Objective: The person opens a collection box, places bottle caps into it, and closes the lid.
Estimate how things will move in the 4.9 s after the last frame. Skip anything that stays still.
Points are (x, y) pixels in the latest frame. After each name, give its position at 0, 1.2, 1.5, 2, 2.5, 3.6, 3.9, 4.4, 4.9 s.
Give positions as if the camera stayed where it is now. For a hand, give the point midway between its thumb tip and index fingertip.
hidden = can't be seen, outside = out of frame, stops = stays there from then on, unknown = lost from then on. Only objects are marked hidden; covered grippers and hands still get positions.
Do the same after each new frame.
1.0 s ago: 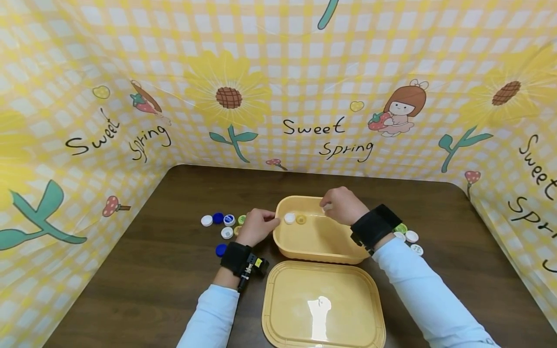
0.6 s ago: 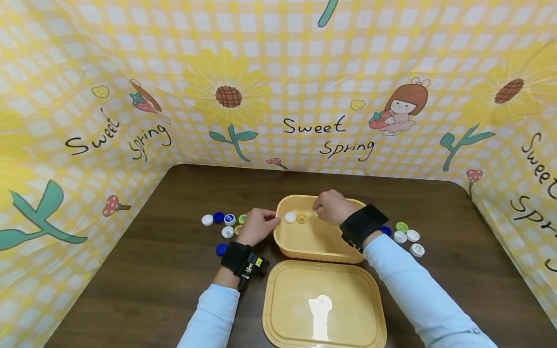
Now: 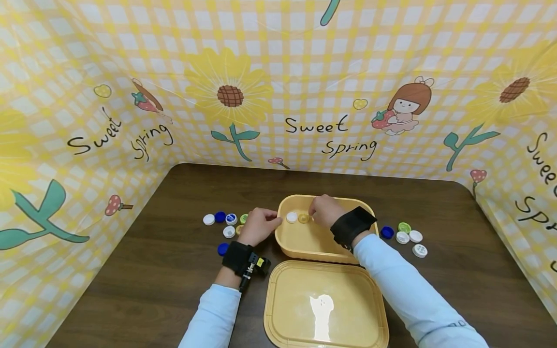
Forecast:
right hand: (304, 215) (307, 217) (306, 217) (308, 209) (326, 203) (385, 212) (393, 216) (399, 227) (404, 241)

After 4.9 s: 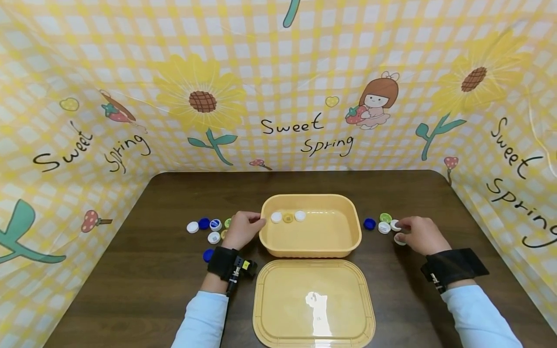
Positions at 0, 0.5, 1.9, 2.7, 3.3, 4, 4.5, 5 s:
white bottle cap with printed label: (400, 239) (400, 239) (399, 233) (377, 212) (351, 202) (324, 201) (313, 206) (311, 211)
right hand: (385, 232) (385, 235) (383, 232) (362, 212) (336, 202) (310, 201) (301, 209) (303, 215)

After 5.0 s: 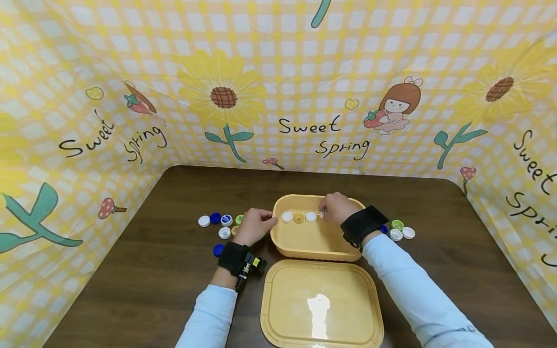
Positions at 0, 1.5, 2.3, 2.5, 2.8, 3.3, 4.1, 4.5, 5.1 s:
right hand: (315, 216) (313, 222) (316, 214) (319, 210) (327, 205) (344, 200) (380, 207) (393, 215) (397, 227)

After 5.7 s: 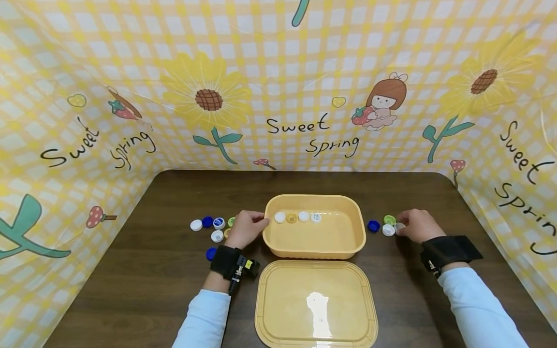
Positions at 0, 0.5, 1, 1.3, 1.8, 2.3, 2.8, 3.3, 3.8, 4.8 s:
white bottle cap: (400, 228) (399, 228) (399, 229) (400, 226) (396, 215) (386, 208) (364, 200) (347, 200) (332, 203) (325, 215)
right hand: (387, 226) (385, 227) (385, 227) (385, 225) (381, 214) (371, 206) (351, 199) (333, 198) (319, 203) (321, 213)

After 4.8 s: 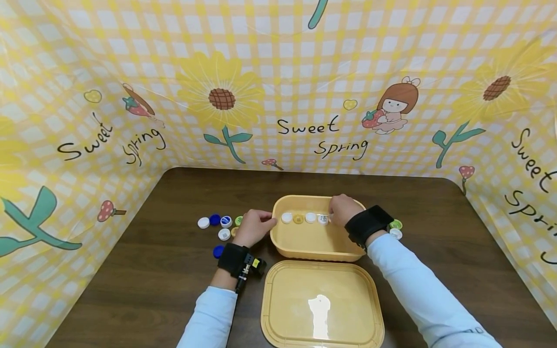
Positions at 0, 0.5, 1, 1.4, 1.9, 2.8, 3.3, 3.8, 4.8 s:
right hand: (328, 215) (327, 216) (325, 216) (325, 216) (330, 215) (356, 203) (374, 210) (382, 222) (369, 224)

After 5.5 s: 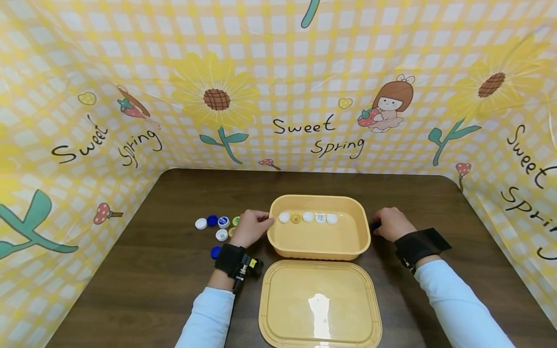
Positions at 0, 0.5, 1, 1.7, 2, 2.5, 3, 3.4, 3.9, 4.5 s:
dark blue bottle cap: (375, 225) (375, 223) (380, 209) (356, 193) (344, 195) (318, 202) (300, 211) (292, 216) (282, 224) (278, 227)
right hand: (363, 227) (362, 226) (365, 212) (341, 197) (330, 198) (305, 206) (291, 216) (281, 220) (275, 227) (273, 231)

